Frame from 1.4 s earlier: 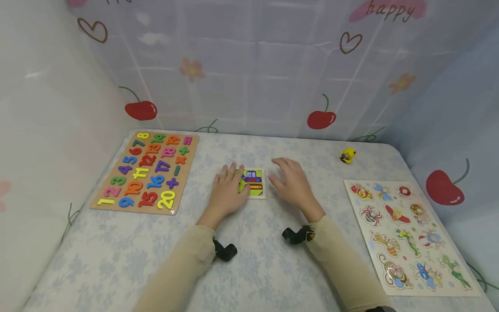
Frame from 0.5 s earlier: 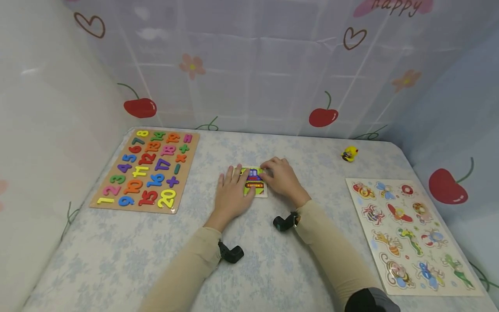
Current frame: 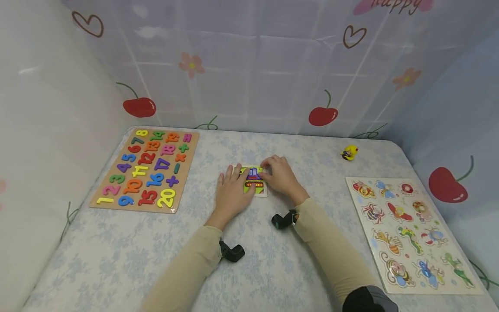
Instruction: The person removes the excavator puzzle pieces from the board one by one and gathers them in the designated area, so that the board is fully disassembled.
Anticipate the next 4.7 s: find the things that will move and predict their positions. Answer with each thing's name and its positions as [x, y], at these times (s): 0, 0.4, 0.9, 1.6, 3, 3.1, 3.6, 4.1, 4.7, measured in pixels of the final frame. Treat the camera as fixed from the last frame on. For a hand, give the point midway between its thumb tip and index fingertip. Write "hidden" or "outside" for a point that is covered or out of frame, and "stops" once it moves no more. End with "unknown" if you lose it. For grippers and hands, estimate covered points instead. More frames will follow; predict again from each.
green puzzle piece with purple cab edge: [259, 171] [259, 170] [266, 164] [312, 161] hidden hidden [317, 163] stops
right hand: [262, 170] [261, 170] [270, 163] [316, 158] [311, 157] [305, 156] [275, 161] [254, 171] [252, 171]

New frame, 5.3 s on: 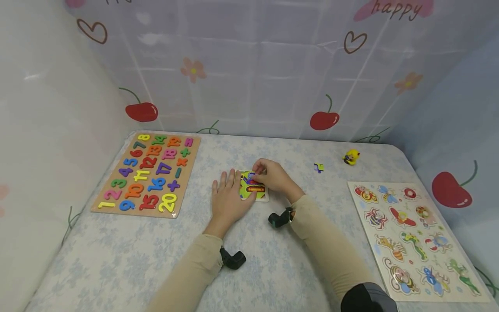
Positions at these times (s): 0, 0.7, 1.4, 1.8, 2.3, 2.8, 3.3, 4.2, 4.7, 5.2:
green puzzle piece with cab window: [251, 175] [251, 175] [250, 176] [250, 175] [259, 169] [291, 163] [296, 164] stops
right hand: [255, 174] [255, 174] [255, 174] [255, 174] [265, 169] [298, 163] [303, 163] [292, 161] [263, 167] [245, 174]

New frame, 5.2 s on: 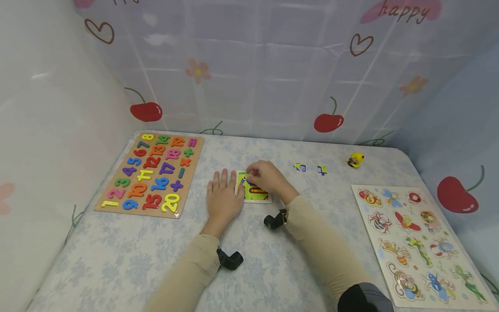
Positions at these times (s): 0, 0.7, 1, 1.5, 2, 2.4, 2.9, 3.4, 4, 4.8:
green corner puzzle piece with excavator arm: [243, 178] [243, 176] [244, 175] [257, 168] [284, 162] stops
right hand: [248, 175] [247, 174] [248, 172] [261, 166] [288, 160] [289, 161] [291, 164] [275, 170] [266, 184] [266, 184]

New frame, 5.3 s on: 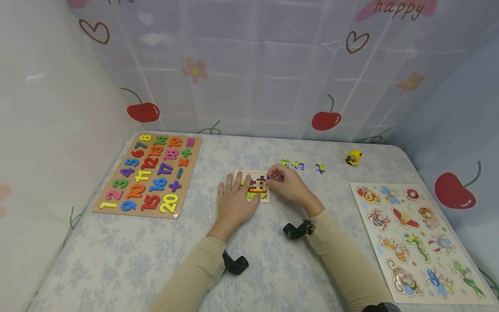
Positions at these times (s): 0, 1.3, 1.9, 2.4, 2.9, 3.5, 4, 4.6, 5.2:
purple and red puzzle piece: [263, 180] [320, 182] stops
purple, green and orange puzzle piece: [253, 185] [253, 185] [253, 185] [253, 185] [253, 185] [252, 185] [252, 183] [259, 177] [300, 181]
right hand: [269, 180] [325, 181] [329, 181] [313, 177] [276, 178] [252, 182] [251, 181] [259, 175] [298, 178]

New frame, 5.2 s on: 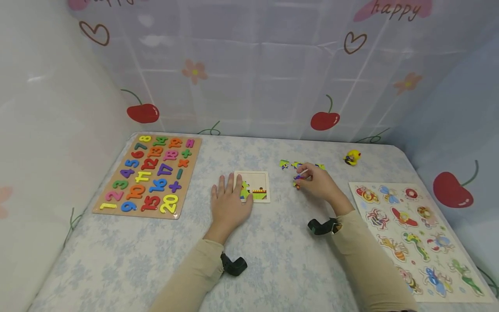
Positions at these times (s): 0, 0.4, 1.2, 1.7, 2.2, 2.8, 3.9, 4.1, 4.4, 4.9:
green puzzle piece with orange bucket: [245, 185] [245, 185] [245, 185] [245, 185] [241, 185] [241, 183] [280, 179] stops
right hand: [298, 178] [301, 178] [296, 177] [271, 178] [247, 184] [245, 185] [284, 179] [288, 179] [288, 180] [282, 180]

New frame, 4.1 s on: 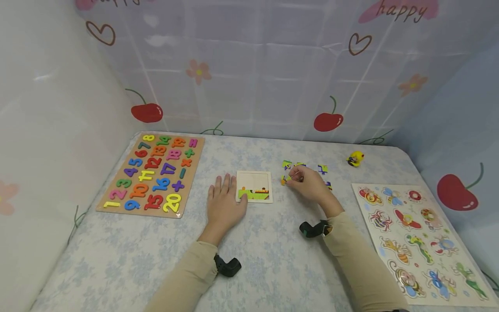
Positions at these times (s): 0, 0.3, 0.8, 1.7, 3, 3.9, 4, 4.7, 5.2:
green corner puzzle piece with excavator track: [264, 195] [264, 195] [264, 195] [263, 193] [327, 204] [330, 206] stops
right hand: [290, 180] [290, 181] [285, 181] [266, 192] [328, 200] [331, 202] [328, 200] [283, 194] [259, 193]

